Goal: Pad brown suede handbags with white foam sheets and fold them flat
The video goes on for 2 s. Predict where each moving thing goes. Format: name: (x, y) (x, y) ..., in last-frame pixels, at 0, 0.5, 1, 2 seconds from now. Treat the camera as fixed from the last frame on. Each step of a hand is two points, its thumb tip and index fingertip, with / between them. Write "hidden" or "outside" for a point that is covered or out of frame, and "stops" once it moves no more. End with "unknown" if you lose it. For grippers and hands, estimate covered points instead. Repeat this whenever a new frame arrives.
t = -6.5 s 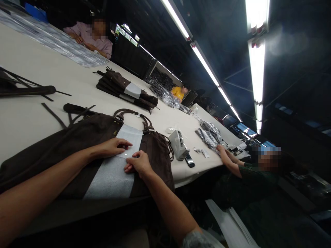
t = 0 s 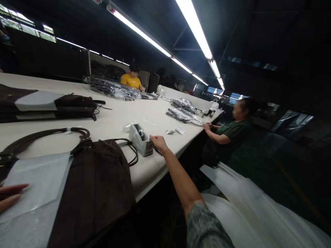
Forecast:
piece of clear tape: hidden (146, 135) (150, 158) (43, 208)
right hand: (150, 136)/(150, 139) (148, 135)/(148, 139) (150, 153)/(149, 158) (48, 204)/(50, 195)

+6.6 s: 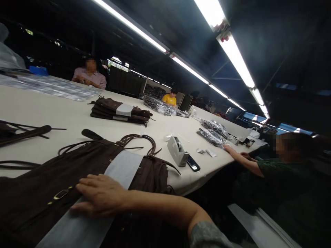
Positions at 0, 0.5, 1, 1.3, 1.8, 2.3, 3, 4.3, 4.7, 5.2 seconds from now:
brown suede handbag: (90, 189) (101, 189) (103, 179) (109, 171) (109, 177) (112, 176) (103, 183) (104, 176) (108, 165) (118, 167)
white foam sheet: (103, 193) (104, 191) (122, 168) (122, 168) (122, 168) (122, 168) (122, 168) (105, 178) (113, 165) (117, 168)
right hand: (67, 213)/(75, 195) (112, 183)/(109, 173) (144, 135)/(142, 132) (138, 137)/(136, 136) (148, 139)/(148, 138) (160, 139)/(159, 135) (156, 137)/(156, 139) (158, 176)/(158, 168) (161, 160)/(161, 154) unknown

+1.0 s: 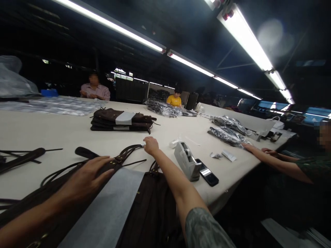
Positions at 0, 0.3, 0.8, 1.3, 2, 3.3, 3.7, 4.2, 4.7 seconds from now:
brown suede handbag: (98, 207) (106, 195) (106, 202) (110, 201) (98, 212) (89, 214) (84, 205) (108, 197) (103, 203)
white foam sheet: (109, 207) (109, 207) (109, 207) (109, 207) (109, 207) (90, 216) (89, 206) (104, 200) (98, 204)
right hand: (145, 145)/(143, 142) (139, 147)/(138, 147) (152, 148)/(152, 146) (164, 147)/(164, 142) (160, 144)/(161, 146) (158, 213)/(160, 194) (162, 184)/(163, 173) unknown

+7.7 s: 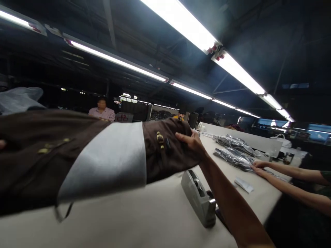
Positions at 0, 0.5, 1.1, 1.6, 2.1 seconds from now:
brown suede handbag: (96, 155) (126, 142) (129, 147) stops
white foam sheet: (111, 160) (129, 143) (126, 149) stops
right hand: (175, 131)/(174, 128) (158, 137)/(158, 137) (140, 189)/(142, 182) (134, 206)/(134, 199) (119, 232)/(118, 222)

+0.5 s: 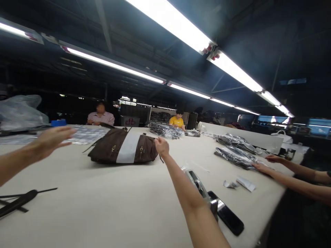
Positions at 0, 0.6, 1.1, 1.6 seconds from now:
white foam sheet: (129, 146) (126, 153) stops
right hand: (157, 140)/(157, 139) (141, 193)/(143, 186) (135, 210)/(135, 203) (120, 239)/(119, 228)

